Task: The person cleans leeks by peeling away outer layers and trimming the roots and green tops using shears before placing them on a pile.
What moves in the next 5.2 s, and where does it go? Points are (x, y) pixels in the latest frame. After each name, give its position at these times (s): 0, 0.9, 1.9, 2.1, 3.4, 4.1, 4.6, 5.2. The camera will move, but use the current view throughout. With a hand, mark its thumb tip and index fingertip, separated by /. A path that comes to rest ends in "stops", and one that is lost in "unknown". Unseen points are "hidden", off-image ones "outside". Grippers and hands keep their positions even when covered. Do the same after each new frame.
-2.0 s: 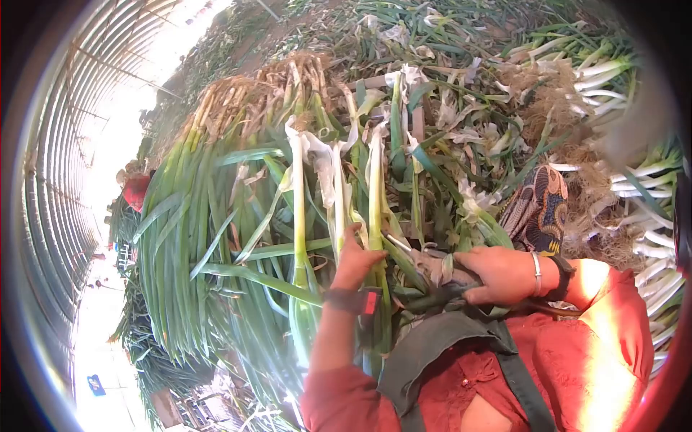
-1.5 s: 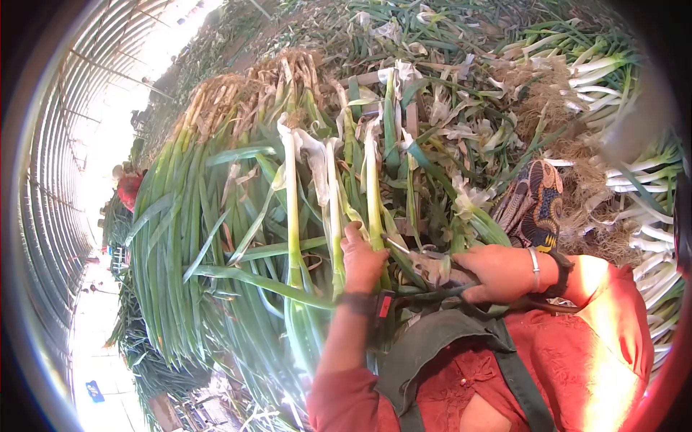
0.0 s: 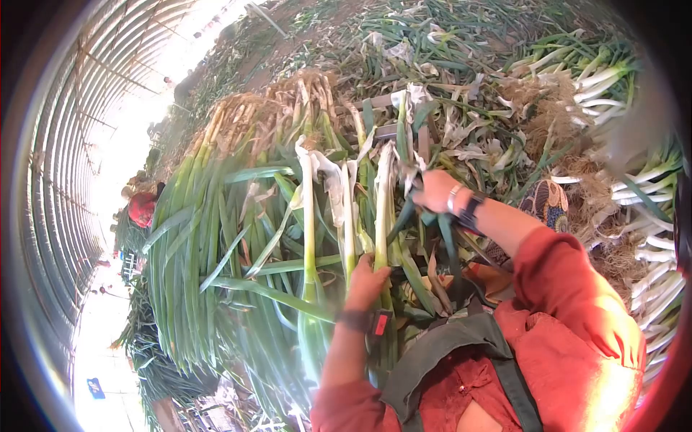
bunch of white-stemmed leeks: (349, 251) (346, 248) (364, 226) (369, 225) (340, 228) (334, 203) (340, 175) (353, 305)
metal-tipped trimming tool: (413, 184) (379, 209) (396, 206) (394, 211) hidden hidden hidden hidden
left hand: (387, 267)/(374, 255) (358, 261)/(341, 257) (362, 244)/(346, 237) (371, 246)/(351, 238) (339, 262)/(338, 265) (375, 250)/(366, 241) (407, 281)/(404, 271) (361, 361)/(353, 331)
right hand: (415, 199)/(427, 194) (387, 225)/(396, 216) (398, 214)/(394, 196) (389, 212)/(396, 209) (367, 235)/(357, 232) (360, 222)/(361, 191) (375, 266)/(350, 214) (513, 64)/(513, 66)

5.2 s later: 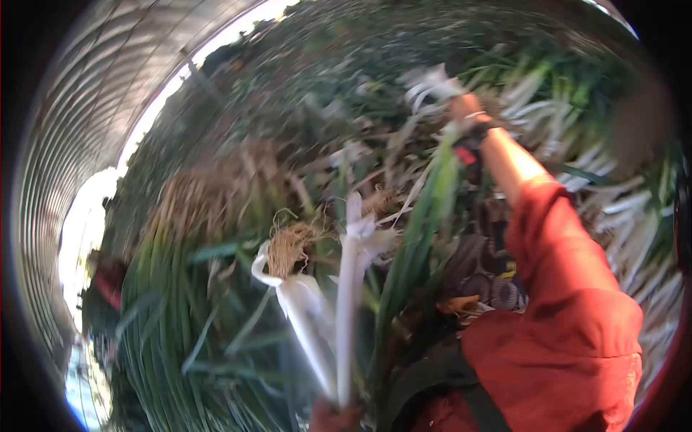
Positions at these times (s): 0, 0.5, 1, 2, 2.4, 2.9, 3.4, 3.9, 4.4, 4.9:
bunch of white-stemmed leeks: (335, 362) (331, 355) (327, 370) (350, 339) (353, 330) (343, 341) (371, 264) (570, 86) (560, 121) (560, 121)
leek with loose outer leaves: (293, 206) (293, 206) (293, 206) (293, 206) (293, 206) (293, 206) (293, 206) (293, 206) (293, 206) (311, 234)
left hand: (359, 411)/(342, 386) (354, 406)/(346, 383) (349, 421)/(335, 393) (359, 391)/(341, 369) (367, 378)/(348, 366) (362, 390)/(357, 375) (356, 359)/(352, 339) (266, 354)/(261, 343) (323, 320)/(317, 311) (327, 253)/(316, 252)
right hand: (439, 103)/(439, 105) (345, 275)/(335, 272) (369, 117)/(377, 117) (298, 248)/(300, 240) (306, 296)/(293, 249) (336, 201)/(315, 164) (381, 247)/(382, 241) (570, 105)/(576, 106) (422, 207)/(423, 201) (391, 270)/(401, 268)

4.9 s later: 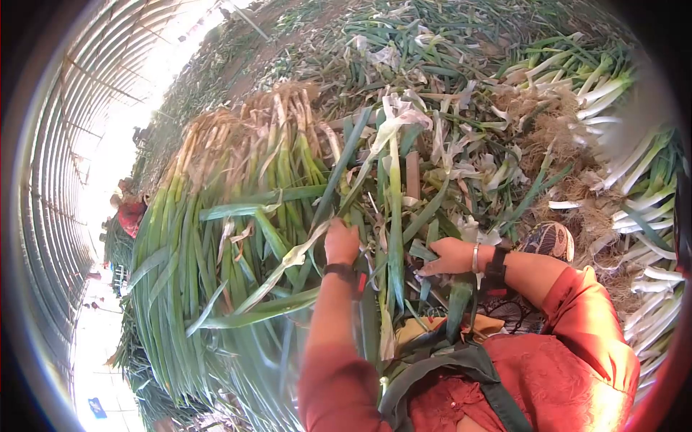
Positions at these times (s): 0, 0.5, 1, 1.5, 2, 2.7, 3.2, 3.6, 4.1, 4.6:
leek with loose outer leaves: (339, 205) (335, 216) (314, 269) (359, 277) (360, 278) (357, 270) (348, 278) (356, 280) (361, 295) (361, 292)
metal-tipped trimming tool: hidden hidden hidden hidden hidden (417, 325) (396, 323) (399, 308) (401, 300) (416, 342)
left hand: (355, 228)/(342, 224) (339, 246)/(333, 243) (331, 325)/(321, 312) (371, 323)/(362, 313) (365, 314)/(351, 291) (362, 302)/(354, 291) (361, 305)/(344, 295) (369, 310)/(349, 288) (373, 330)/(355, 300) (360, 317)/(356, 304)
right hand: (420, 273)/(432, 269) (427, 280)/(436, 273) (428, 248)/(435, 239) (411, 282)/(413, 259) (406, 267)/(412, 245) (428, 349)/(428, 332) (410, 338)/(415, 321) (404, 323)/(411, 308) (413, 324)/(417, 307) (439, 366)/(432, 336)

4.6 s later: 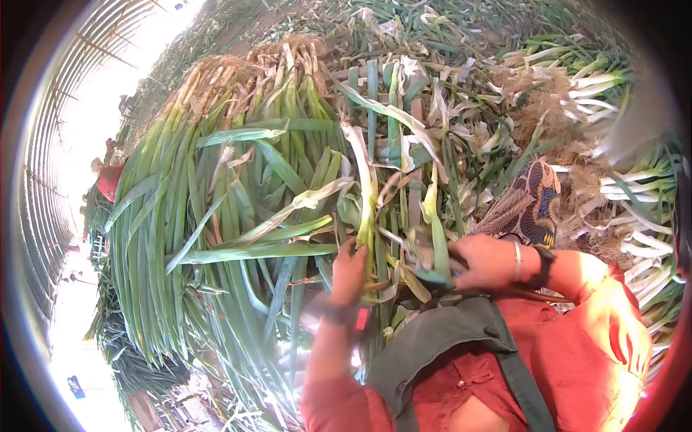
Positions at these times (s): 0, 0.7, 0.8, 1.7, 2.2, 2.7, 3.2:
metal-tipped trimming tool: (430, 259) (412, 206) (417, 212) (411, 193) (423, 190) hidden hidden
left hand: (362, 248)/(356, 237) (377, 245)/(362, 238) (374, 247)/(360, 237) (365, 263)/(356, 243) (260, 148)/(260, 150) (461, 106)/(452, 98) (481, 143)/(471, 128)
right hand: (457, 284)/(446, 256) (421, 229)/(426, 212) (424, 235)/(426, 218) (417, 211)/(425, 198) (433, 204)/(436, 198) (437, 199)/(434, 196) (442, 206)/(438, 202)

